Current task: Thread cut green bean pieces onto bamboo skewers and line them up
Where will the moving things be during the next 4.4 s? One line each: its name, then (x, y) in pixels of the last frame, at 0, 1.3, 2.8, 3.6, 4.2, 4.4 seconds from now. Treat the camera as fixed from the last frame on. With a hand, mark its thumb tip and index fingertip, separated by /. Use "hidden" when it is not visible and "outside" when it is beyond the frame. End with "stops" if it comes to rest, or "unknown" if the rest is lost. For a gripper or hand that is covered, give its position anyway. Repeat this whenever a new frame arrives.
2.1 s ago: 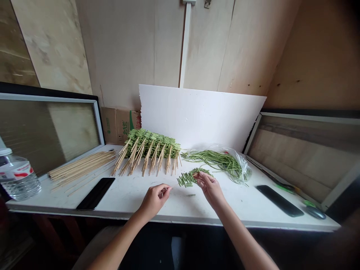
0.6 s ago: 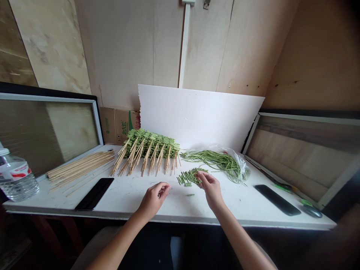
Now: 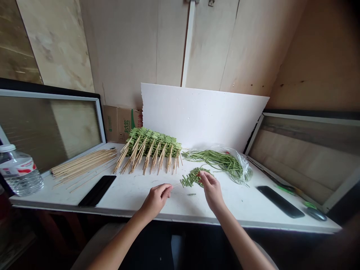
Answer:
bamboo skewer with green bean pieces: (186, 181) (185, 182) (180, 176) (183, 178) stops
cut green bean piece: hidden hidden (193, 187) (195, 177) stops
left hand: (170, 189)/(173, 191) (170, 189)/(171, 194) (164, 185)/(167, 187) (167, 186)/(168, 189) stops
right hand: (201, 173)/(197, 173) (196, 177)/(194, 177) (193, 187)/(192, 188) (201, 173)/(197, 176) stops

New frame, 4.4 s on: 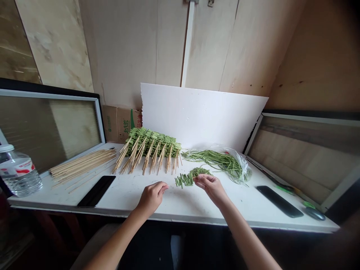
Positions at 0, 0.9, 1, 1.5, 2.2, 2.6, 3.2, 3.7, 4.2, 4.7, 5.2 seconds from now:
right hand: (200, 176)/(198, 177) (196, 177)/(194, 176) (196, 177)/(194, 174) (199, 174)/(198, 170) (200, 173)/(196, 173) (199, 175)/(196, 173) (197, 177)/(195, 176) (193, 179)/(191, 178) (191, 181)/(189, 183) (192, 177)/(190, 175) (200, 175)/(196, 176)

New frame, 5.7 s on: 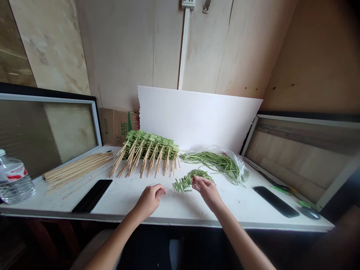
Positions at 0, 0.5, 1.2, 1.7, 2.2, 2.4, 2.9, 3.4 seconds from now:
right hand: (197, 177)/(193, 178) (196, 180)/(193, 179) (193, 182)/(191, 182) (200, 176)/(193, 176) (188, 187)/(189, 187) (188, 187)/(191, 191) (188, 188)/(191, 188) (185, 189)/(193, 193)

